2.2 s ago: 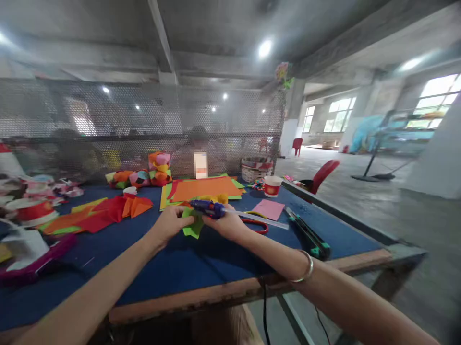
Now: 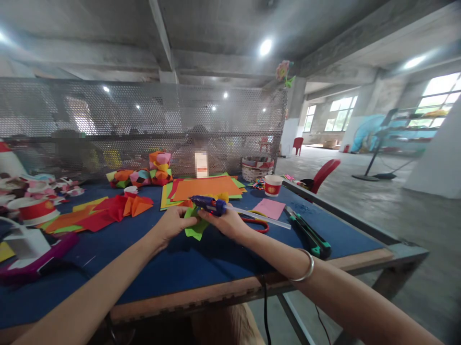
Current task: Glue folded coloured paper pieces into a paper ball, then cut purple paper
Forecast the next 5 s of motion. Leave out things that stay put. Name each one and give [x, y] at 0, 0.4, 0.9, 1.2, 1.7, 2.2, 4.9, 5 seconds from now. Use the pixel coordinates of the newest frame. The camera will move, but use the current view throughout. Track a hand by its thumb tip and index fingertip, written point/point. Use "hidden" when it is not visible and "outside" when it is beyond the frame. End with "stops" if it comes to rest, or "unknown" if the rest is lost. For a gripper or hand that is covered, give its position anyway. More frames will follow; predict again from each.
green folded paper piece: [194, 224] [194, 224] [192, 212] [193, 214] [196, 222] [186, 210] [182, 210] [182, 210]
left hand: [201, 221]/[199, 223] [201, 221]/[199, 220] [199, 211]/[196, 208] [200, 213]/[196, 208] [203, 217]/[203, 216] [198, 210]/[192, 205] [190, 206]/[186, 204] [190, 206]/[185, 204]
right hand: [198, 213]/[197, 213] [200, 215]/[199, 214] [196, 209]/[200, 207] [195, 218]/[199, 207] [205, 214]/[209, 210] [204, 203]/[205, 213] unknown

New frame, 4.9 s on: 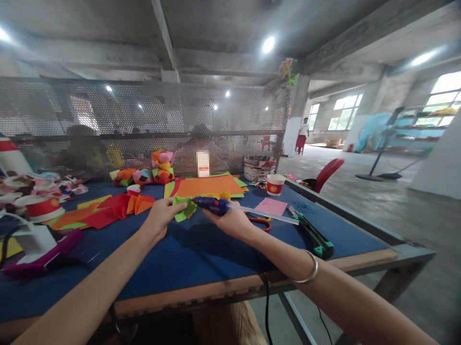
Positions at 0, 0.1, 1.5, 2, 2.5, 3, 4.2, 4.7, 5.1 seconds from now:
green folded paper piece: [184, 208] [184, 208] [186, 211] [184, 209] [180, 205] [195, 221] stops
left hand: [192, 204]/[188, 203] [192, 204]/[188, 202] [196, 208]/[192, 205] [191, 205]/[187, 203] [191, 202]/[184, 201] [208, 219]/[205, 215] [205, 224]/[202, 220] stops

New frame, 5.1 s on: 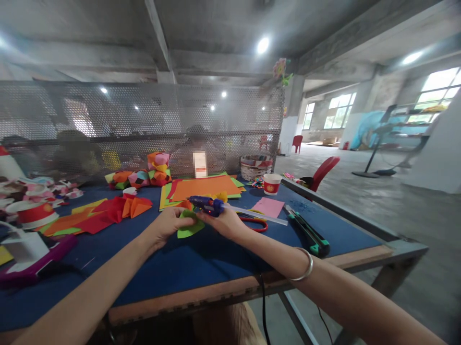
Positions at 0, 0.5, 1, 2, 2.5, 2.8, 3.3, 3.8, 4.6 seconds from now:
blue hot glue gun: [208, 205] [209, 205] [208, 205] [208, 206] [207, 208] [209, 205] [207, 208] [213, 202] [227, 189]
green folded paper piece: [189, 225] [190, 225] [193, 227] [194, 227] [194, 226] [195, 225] [194, 229] [191, 219] [171, 211]
left hand: [199, 225]/[199, 220] [198, 223]/[198, 219] [200, 222]/[200, 221] [198, 216]/[200, 220] [189, 220]/[197, 220] [196, 217]/[200, 219] [195, 221]/[200, 223] [194, 212]/[192, 214] [174, 202]/[171, 202]
right hand: [195, 215]/[194, 212] [202, 218]/[201, 217] [204, 219]/[202, 216] [203, 219]/[202, 215] [201, 221]/[200, 218] [204, 217]/[203, 214] [203, 220]/[201, 214] [203, 210]/[203, 213] [211, 195]/[214, 196]

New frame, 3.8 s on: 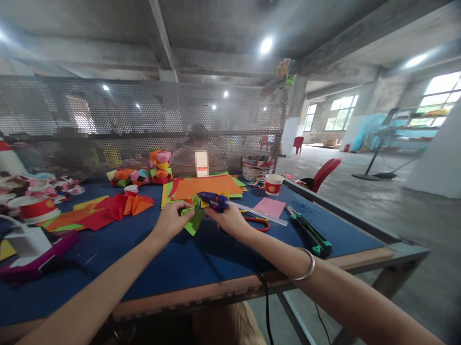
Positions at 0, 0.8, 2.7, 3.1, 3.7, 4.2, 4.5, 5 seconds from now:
blue hot glue gun: [215, 201] [229, 188] [218, 199] [217, 199] [216, 200] [220, 196] stops
green folded paper piece: [193, 218] [174, 209] [200, 206] stops
orange folded paper piece: [139, 203] [139, 203] [143, 204] [145, 204] [148, 204] [170, 199] [158, 208] [156, 204]
left hand: [196, 211]/[194, 213] [176, 200]/[173, 200] [142, 199]/[144, 200] unknown
right hand: [205, 209]/[205, 212] [214, 194]/[216, 195] [209, 208]/[211, 208] [206, 210]/[210, 209] [205, 210]/[210, 209] [209, 204]/[212, 206] stops

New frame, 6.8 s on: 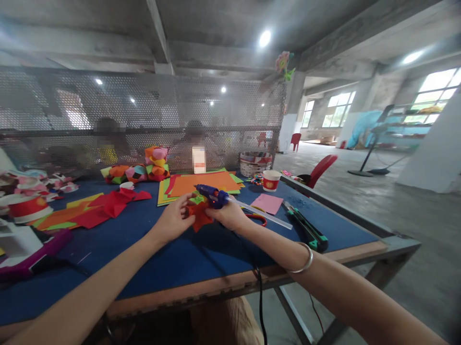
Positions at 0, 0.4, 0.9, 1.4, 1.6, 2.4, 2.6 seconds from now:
left hand: [199, 218]/[200, 200] [200, 219]/[202, 216] [201, 215]/[200, 208] [197, 219]/[201, 210] stops
right hand: [206, 211]/[203, 206] [196, 212]/[201, 208] [198, 211]/[204, 209] [199, 214]/[197, 205] [200, 214]/[199, 209] [201, 209]/[205, 205] [202, 208]/[204, 204]

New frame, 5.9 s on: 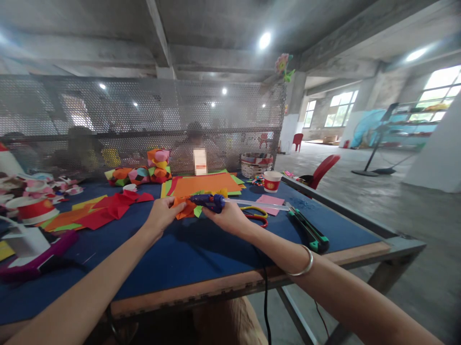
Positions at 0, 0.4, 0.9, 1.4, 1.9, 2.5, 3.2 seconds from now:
orange folded paper piece: hidden [184, 207] [182, 205] [195, 221] stops

